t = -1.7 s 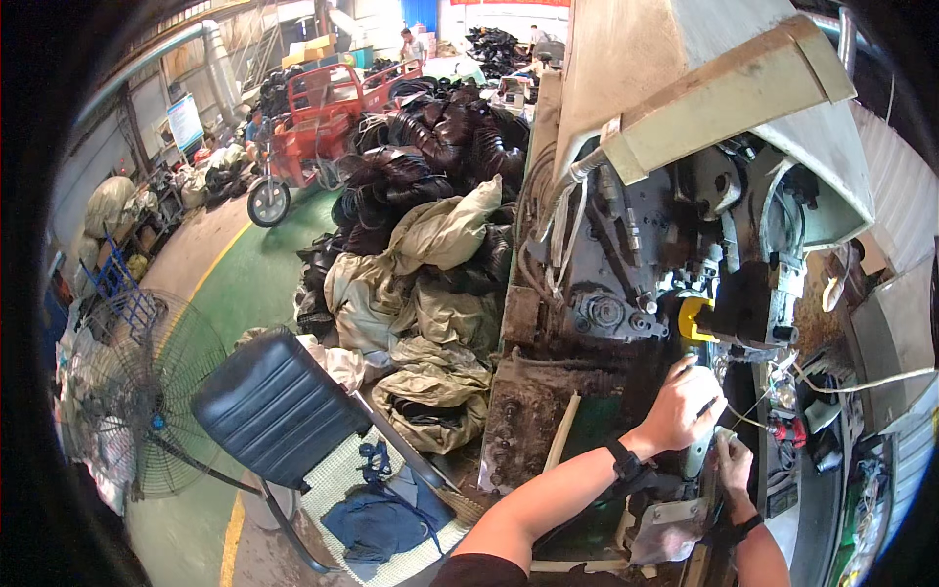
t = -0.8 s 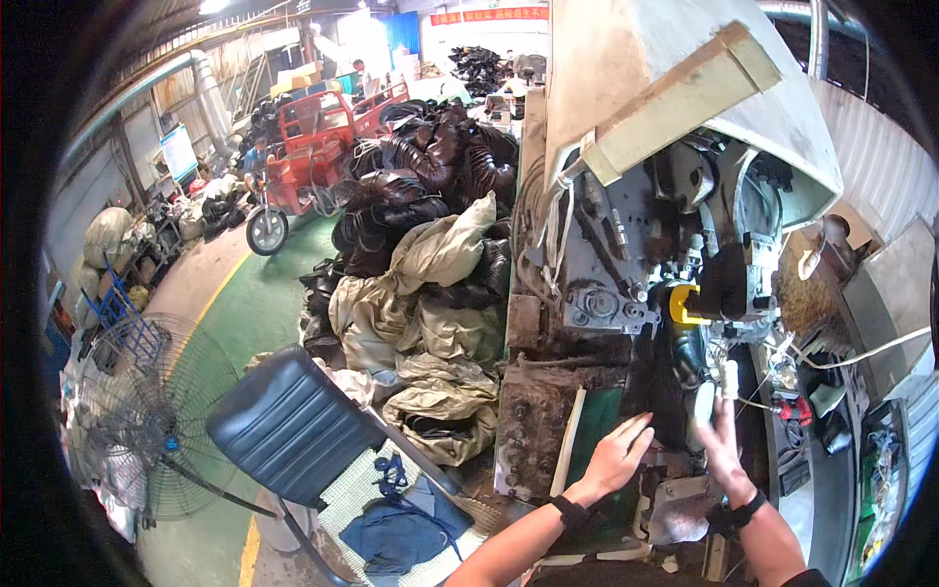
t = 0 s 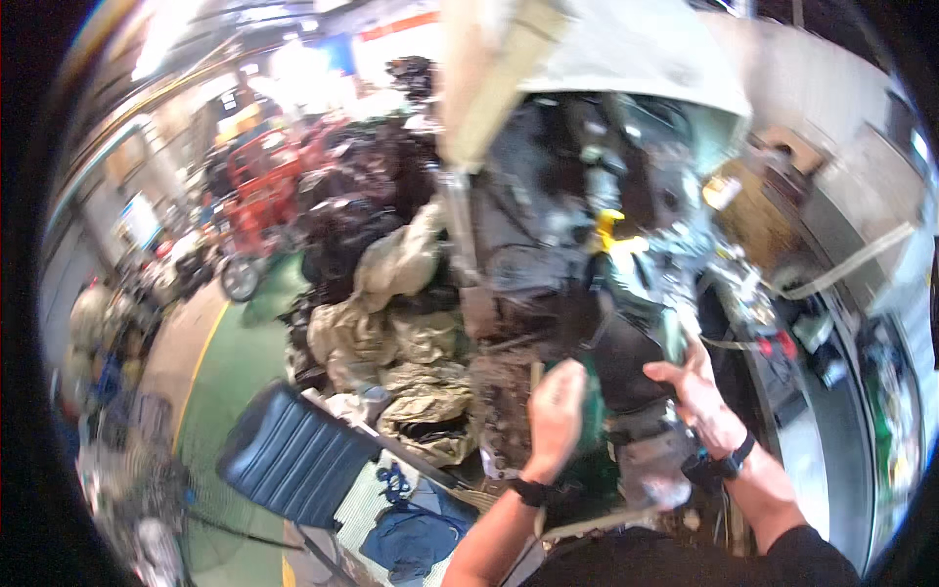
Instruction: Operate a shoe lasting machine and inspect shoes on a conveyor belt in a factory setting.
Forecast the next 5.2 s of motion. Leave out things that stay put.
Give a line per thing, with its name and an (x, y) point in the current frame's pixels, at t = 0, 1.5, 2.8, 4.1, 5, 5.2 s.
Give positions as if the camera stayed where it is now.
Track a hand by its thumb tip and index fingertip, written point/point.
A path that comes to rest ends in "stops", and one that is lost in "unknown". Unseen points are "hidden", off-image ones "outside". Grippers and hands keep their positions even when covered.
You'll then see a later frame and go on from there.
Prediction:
black leather shoe on green last: (656, 311) (832, 479) hidden hidden hidden hidden
black leather shoe upper: hidden (900, 402) (840, 374) (819, 524) (803, 494) (795, 497)
green shoe last: hidden (833, 339) (833, 339) (836, 462) (805, 507) (795, 517)
left hand: (577, 380)/(573, 362) (873, 432)/(872, 419) (829, 377)/(840, 360) (798, 497)/(815, 503) (814, 443)/(803, 445) (809, 457)/(795, 455)
right hand: (652, 375)/(674, 331) (810, 548)/(836, 517) (788, 525)/(798, 520) (804, 570)/(802, 561) (793, 519)/(818, 520) (781, 532)/(809, 524)

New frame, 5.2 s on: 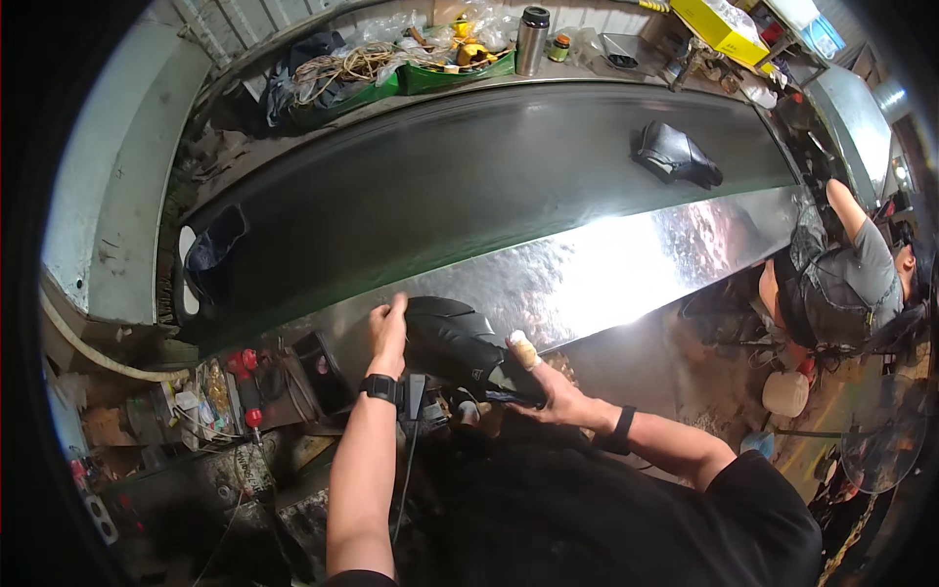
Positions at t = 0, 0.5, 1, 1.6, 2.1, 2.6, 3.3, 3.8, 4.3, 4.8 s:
black leather shoe upper: (462, 346) (439, 374) (373, 575) outside outside outside outside outside outside outside
green shoe last: (496, 374) (491, 422) outside outside outside outside outside outside outside outside
left hand: (402, 295)/(398, 306) (386, 323)/(383, 327) outside outside outside outside (465, 586)/(467, 585) outside outside outside
right hand: (514, 407)/(515, 341) (515, 409)/(501, 344) (353, 563)/(331, 543) outside outside outside (325, 500)/(318, 476) (307, 576)/(297, 549) outside outside/(308, 585)

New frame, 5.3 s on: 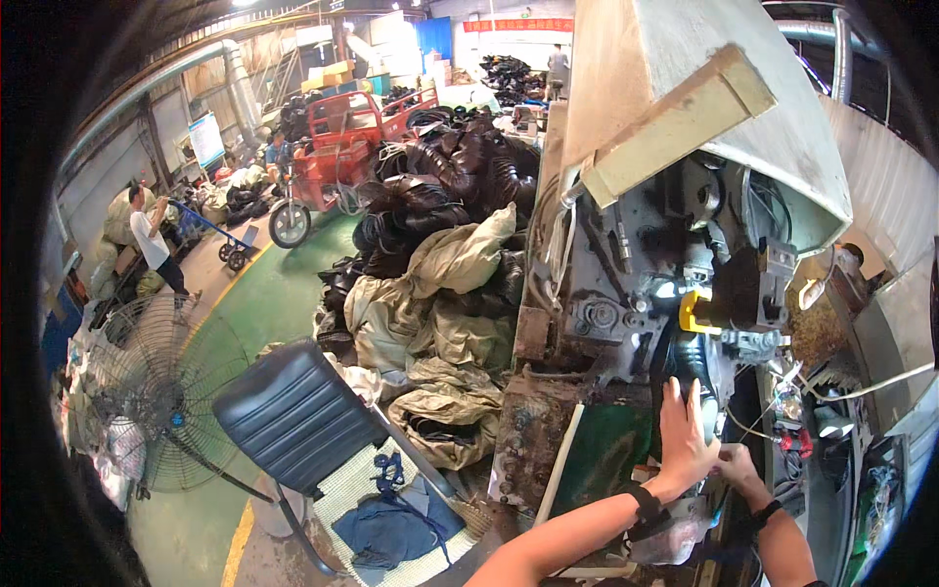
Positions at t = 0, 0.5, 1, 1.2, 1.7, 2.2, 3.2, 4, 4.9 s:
black leather shoe upper: (690, 367) (684, 370) (683, 374) (671, 369) (679, 374) (691, 374) (686, 379) (771, 463) hidden
green shoe last: (706, 415) (703, 419) (697, 423) (688, 417) (693, 420) (695, 425) (684, 424) (756, 513) hidden
left hand: (713, 430)/(694, 379) (709, 429)/(691, 382) (700, 433)/(683, 387) (693, 438)/(668, 385) (682, 442)/(665, 387) (676, 450)/(665, 394) (635, 400)/(627, 378) (731, 422)/(721, 377) (750, 560)/(747, 552)
right hand: (707, 458)/(710, 462) (699, 467)/(700, 468) (693, 467)/(689, 470) (686, 466)/(683, 461) (685, 468)/(682, 457) (686, 464)/(684, 453) (637, 446)/(680, 405) (727, 535)/(771, 481) unknown

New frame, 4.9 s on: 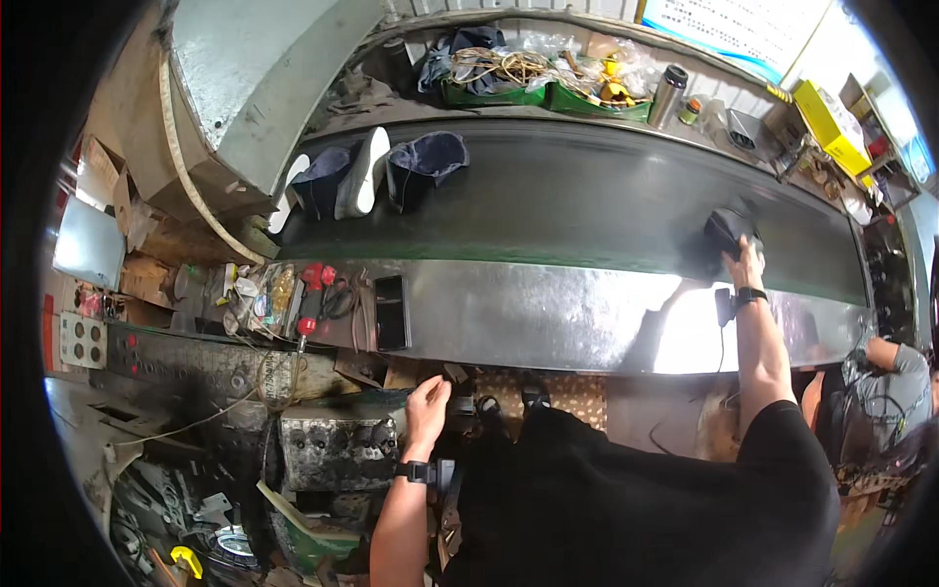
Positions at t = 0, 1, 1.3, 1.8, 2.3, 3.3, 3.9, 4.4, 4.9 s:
black leather shoe upper: (729, 235) (763, 244) (763, 244) (763, 244) (763, 244) (763, 244) hidden hidden hidden
black leather shoe upper: (423, 167) (423, 167) (423, 167) (423, 167) (557, 287) (602, 291) (610, 320) stops
green shoe last: (362, 173) (362, 173) (362, 173) (362, 173) (362, 173) (489, 282) (510, 308) stops
left hand: (447, 385)/(441, 377) (408, 324)/(379, 300) (406, 322)/(377, 298) (420, 245)/(407, 204) (439, 181)/(429, 163) (504, 340)/(518, 327) (410, 352)/(363, 326) (418, 355)/(387, 336) (413, 368)/(388, 350)
right hand: (731, 255)/(740, 248) (546, 386)/(556, 358) (543, 369)/(556, 348) (537, 359)/(550, 321) (576, 311)/(602, 297) (641, 320)/(642, 307) (649, 354)/(648, 345) stops

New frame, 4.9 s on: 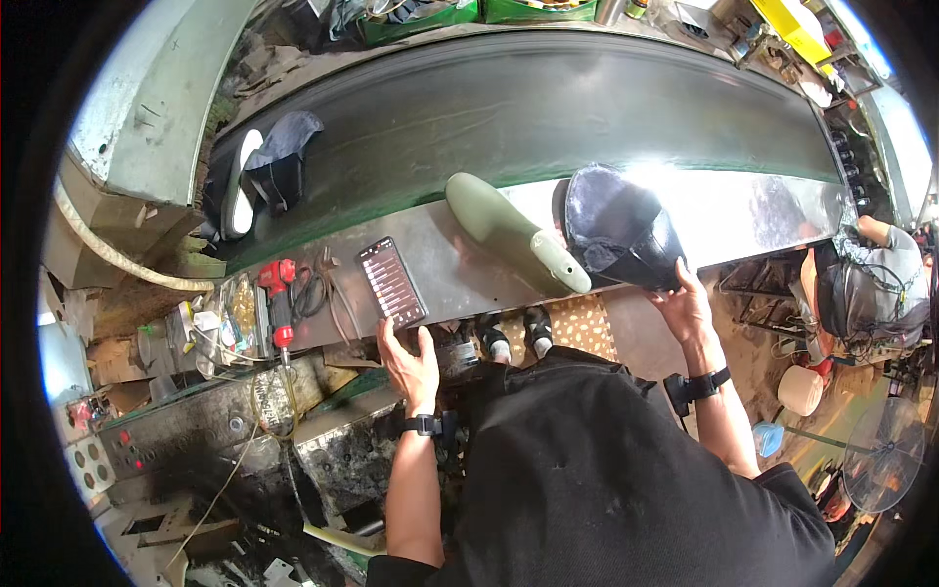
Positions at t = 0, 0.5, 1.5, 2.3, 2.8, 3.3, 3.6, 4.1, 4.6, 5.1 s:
black leather shoe upper: (621, 227) (622, 228) (619, 229) (539, 267) (511, 272) (515, 273) (498, 321) (400, 538) outside (335, 584)
green shoe last: (515, 233) (515, 233) (515, 233) (515, 233) (551, 298) (567, 309) (568, 369) (480, 581) outside outside
left hand: (422, 330)/(387, 318) (417, 318)/(382, 299) (434, 341)/(404, 315) (468, 205)/(483, 212) (441, 211)/(441, 219) (475, 212)/(451, 217) (427, 256)/(421, 263) outside/(307, 576) outside outside
right hand: (682, 260)/(673, 249) (680, 259)/(671, 249) (677, 263)/(670, 249) (607, 345)/(598, 327) (571, 327)/(587, 257) (575, 338)/(569, 277) (587, 348)/(565, 280) (390, 537)/(369, 510) outside (334, 575)/(330, 574)

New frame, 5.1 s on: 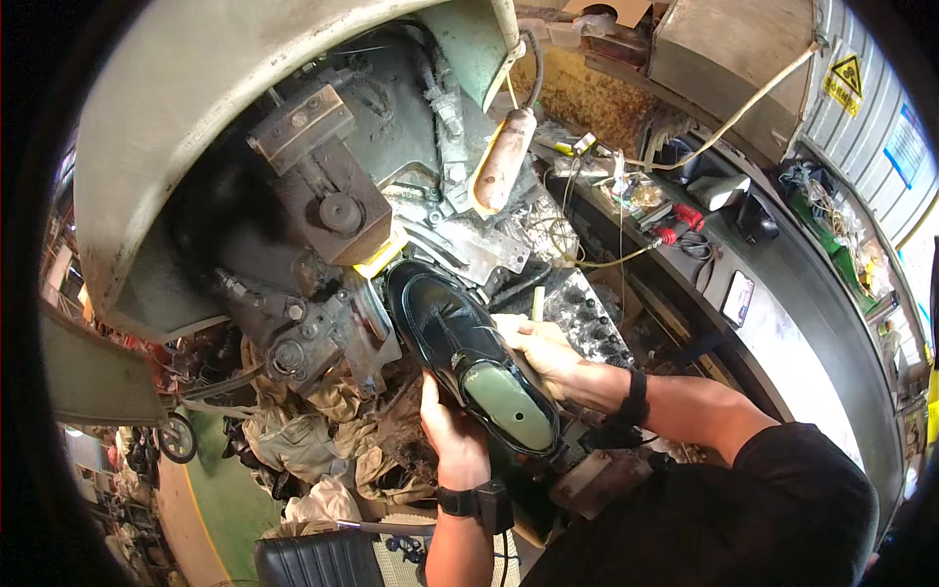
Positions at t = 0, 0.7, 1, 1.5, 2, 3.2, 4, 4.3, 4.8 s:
black leather shoe upper: (452, 338) (462, 344) (458, 347) (462, 340) (462, 340) (435, 328) (430, 345) (441, 331) (443, 326)
green shoe last: (508, 406) (530, 407) (527, 412) (528, 405) (528, 405) (476, 382) (479, 389) (487, 383) (490, 378)
left hand: (425, 369)/(448, 352) (436, 368)/(454, 350) (434, 369)/(456, 353) (434, 501)/(433, 501) (455, 496)/(454, 494) (526, 379)/(452, 363) (526, 383)/(453, 370) (536, 377)/(457, 366) (538, 377)/(457, 366)
right hand: (497, 331)/(486, 327) (492, 324)/(482, 322) (492, 325)/(481, 325) (606, 311)/(611, 304) (618, 314)/(615, 304) (560, 369)/(549, 355) (561, 367)/(555, 359) (566, 364)/(555, 354) (568, 363)/(561, 349)

